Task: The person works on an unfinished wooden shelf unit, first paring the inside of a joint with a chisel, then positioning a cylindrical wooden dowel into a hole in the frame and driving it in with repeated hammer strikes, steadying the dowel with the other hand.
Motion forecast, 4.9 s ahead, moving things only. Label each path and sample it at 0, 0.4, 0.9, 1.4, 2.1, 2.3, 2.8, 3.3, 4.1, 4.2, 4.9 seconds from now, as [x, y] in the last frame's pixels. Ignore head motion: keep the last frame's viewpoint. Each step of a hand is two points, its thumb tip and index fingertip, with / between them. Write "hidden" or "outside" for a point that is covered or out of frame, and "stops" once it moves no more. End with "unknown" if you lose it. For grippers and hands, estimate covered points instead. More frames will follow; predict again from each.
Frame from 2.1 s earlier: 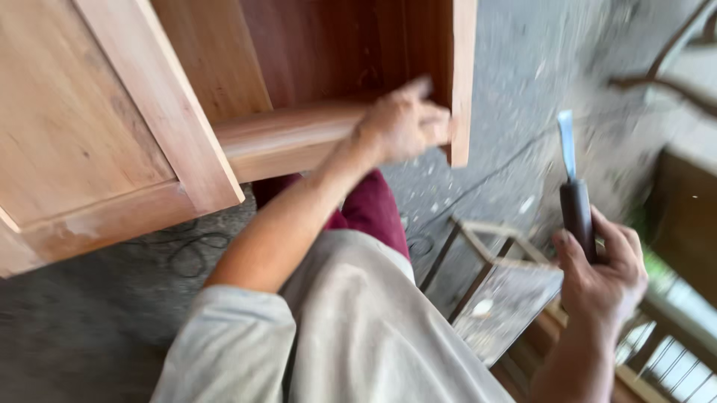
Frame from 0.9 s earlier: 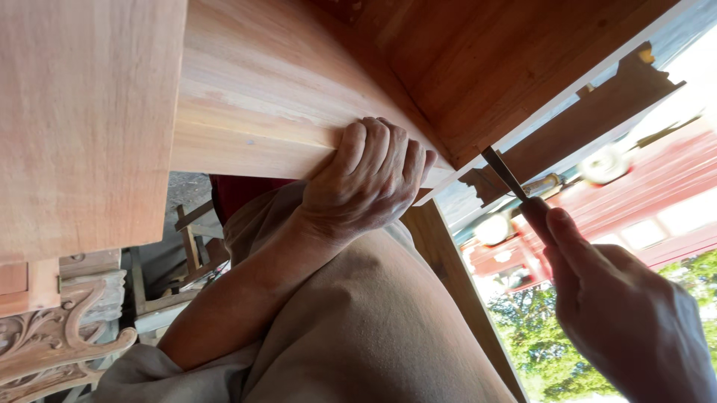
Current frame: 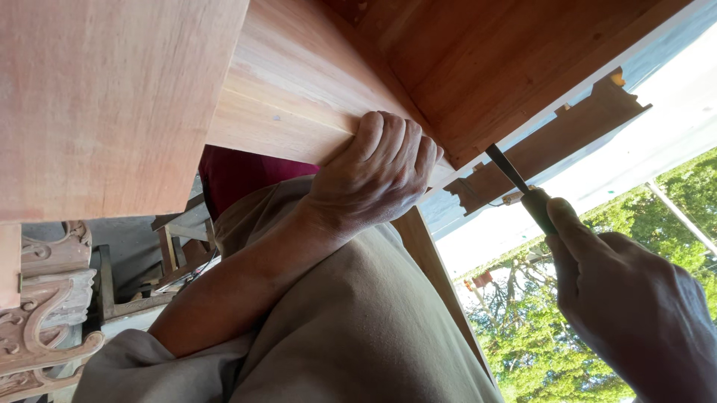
chisel with dark cylindrical handle: [537, 206] [531, 208] [525, 206] [520, 206] [514, 202] [512, 199] [515, 203] [526, 204] [521, 200] [522, 203] [525, 208]
left hand: [431, 138]/[391, 157] [426, 140]/[393, 150] [422, 142]/[391, 149] [419, 145]/[387, 144] [415, 141]/[384, 152] [420, 132]/[385, 146] [425, 136]/[391, 150] [429, 144]/[395, 156] [427, 148]/[394, 148] [430, 145]/[393, 146] [433, 143]/[395, 153]
right hand: [550, 249]/[549, 208] [546, 249]/[546, 208] [534, 250]/[545, 200] [522, 240]/[530, 197] [522, 235]/[530, 193] [520, 231]/[527, 192] [518, 232]/[523, 195] [538, 240]/[544, 209] [527, 225]/[538, 194] [524, 225]/[535, 191] [537, 231]/[542, 206]

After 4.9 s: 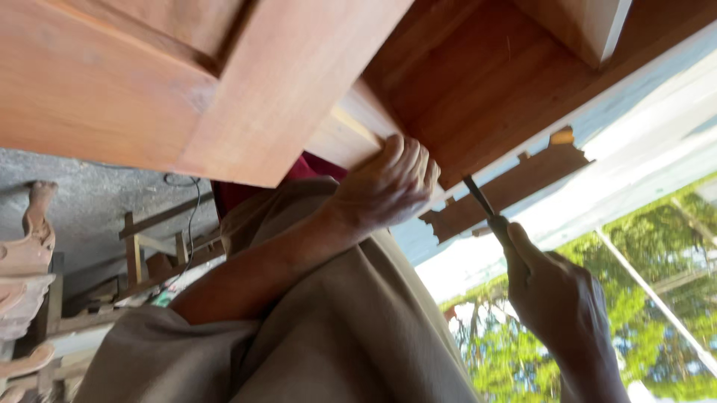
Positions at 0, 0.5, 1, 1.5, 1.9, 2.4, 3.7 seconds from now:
chisel with dark cylindrical handle: [500, 227] [499, 220] [519, 219] [515, 220] [513, 218] [582, 217] [579, 167]
left hand: [431, 167]/[400, 172] [423, 168]/[398, 172] [421, 168]/[398, 174] [424, 168]/[399, 176] [426, 168]/[400, 172] [442, 169]/[440, 160] [499, 121]/[495, 128]
right hand: [509, 246]/[512, 226] [509, 240]/[508, 219] [531, 240]/[530, 218] [523, 236]/[521, 222] [519, 233]/[519, 213] [585, 239]/[593, 213] [583, 190]/[593, 171]

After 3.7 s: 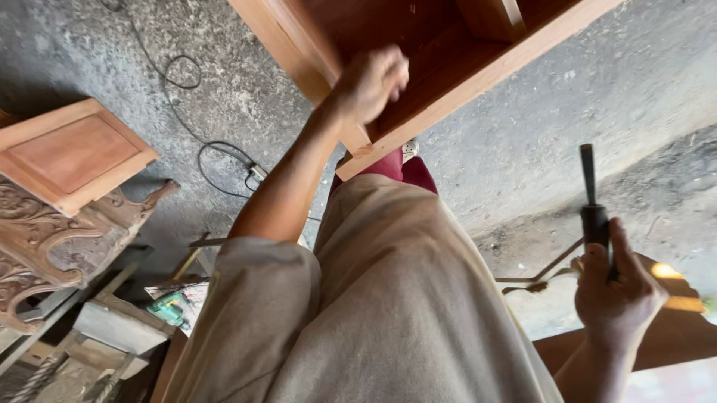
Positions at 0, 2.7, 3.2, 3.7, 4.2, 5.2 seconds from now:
chisel with dark cylindrical handle: [594, 217] [441, 65] [445, 71] [447, 64] [446, 65] [423, 58]
left hand: [415, 67]/[415, 77] [330, 62]/[276, 29] [331, 60]/[283, 31] [329, 63]/[275, 29] [323, 46]/[266, 15] [326, 63]/[277, 34]
right hand: [603, 249]/[619, 226] [463, 39]/[434, 54] [468, 40]/[441, 58] [469, 36]/[442, 54] [468, 38]/[438, 55] [449, 26]/[419, 35]

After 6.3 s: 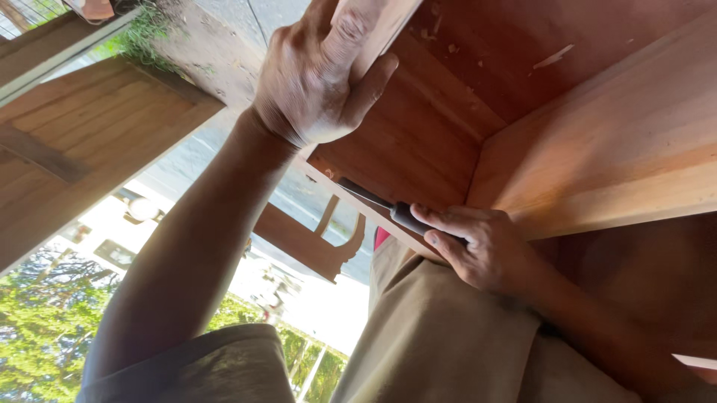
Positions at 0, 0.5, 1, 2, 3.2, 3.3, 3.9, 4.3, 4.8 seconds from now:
chisel with dark cylindrical handle: [403, 214] [424, 194] [625, 257] [538, 379] [392, 287] [392, 280] [369, 265] [467, 353] [501, 303]
claw hammer with wooden handle: hidden hidden [583, 240] [583, 240] [641, 230] [638, 219] outside outside outside
right hand: [422, 231]/[411, 203] [445, 223]/[437, 192] [610, 303]/[655, 265] [501, 378]/[541, 382] [557, 208]/[604, 170] [554, 198]/[599, 161] [608, 230]/[663, 192] outside outside

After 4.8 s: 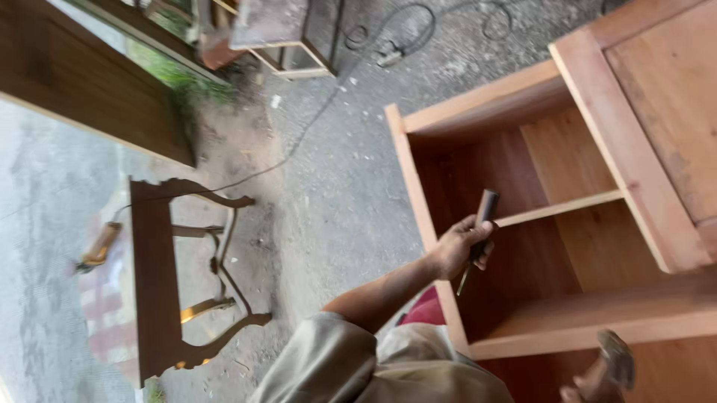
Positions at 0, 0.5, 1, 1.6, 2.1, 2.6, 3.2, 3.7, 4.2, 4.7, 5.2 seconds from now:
chisel with dark cylindrical handle: [477, 241] [504, 247] [511, 265] [481, 263] [488, 266] [499, 289] [496, 281] [513, 308] [520, 317] [515, 309] [505, 308]
claw hammer with wooden handle: [608, 375] [593, 386] [573, 381] [572, 368] [573, 366] [572, 365] [569, 366] outside outside outside [606, 376]
left hand: [497, 217]/[498, 223] [513, 227]/[521, 235] [529, 264]/[521, 263] [495, 270]/[487, 266] [500, 276]/[493, 272] [513, 300]/[504, 293] [508, 293]/[498, 287] [514, 321]/[519, 307] [524, 327]/[519, 305] [520, 318]/[514, 301] [511, 317]/[504, 304]
right hand: [566, 347]/[574, 335] [565, 381]/[578, 375] [551, 381]/[583, 376] [559, 370]/[586, 358] [559, 366]/[585, 354] [559, 366]/[585, 355] [553, 366]/[579, 354] [560, 400]/outside outside outside [574, 370]/[586, 362]

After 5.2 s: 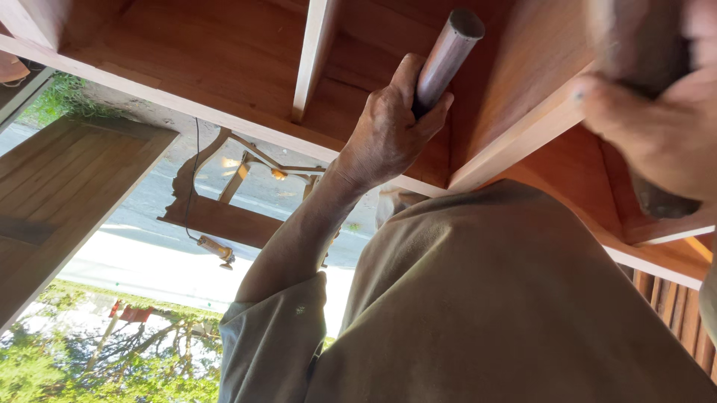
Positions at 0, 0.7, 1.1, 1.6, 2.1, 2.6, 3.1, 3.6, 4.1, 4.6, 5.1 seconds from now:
chisel with dark cylindrical handle: [429, 95] [363, 96] [376, 89] [395, 91] [373, 90] [365, 92] [381, 80] [390, 83] [362, 108] [369, 114] [363, 123]
claw hammer with wooden handle: [644, 62] [662, 85] [604, 105] [553, 53] [576, 73] [544, 85] [576, 58] [519, 54] [640, 142] [623, 154] [617, 163]
left hand: [445, 100]/[425, 89] [399, 95]/[383, 85] [405, 89]/[389, 87] [422, 95]/[406, 87] [403, 90]/[388, 86] [393, 94]/[378, 84] [410, 83]/[398, 78] [415, 89]/[402, 84] [365, 111]/[369, 52] [388, 95]/[384, 107] [380, 102]/[373, 119]
right hand: [573, 106]/[593, 72] [631, 55]/[613, 61] [572, 142]/[614, 55] [542, 108]/[551, 42] [572, 104]/[595, 4] [559, 128]/[564, 28] [531, 95]/[562, 51] [512, 97]/outside [609, 178]/[636, 87] [587, 185]/[620, 94] [587, 192]/[619, 96]

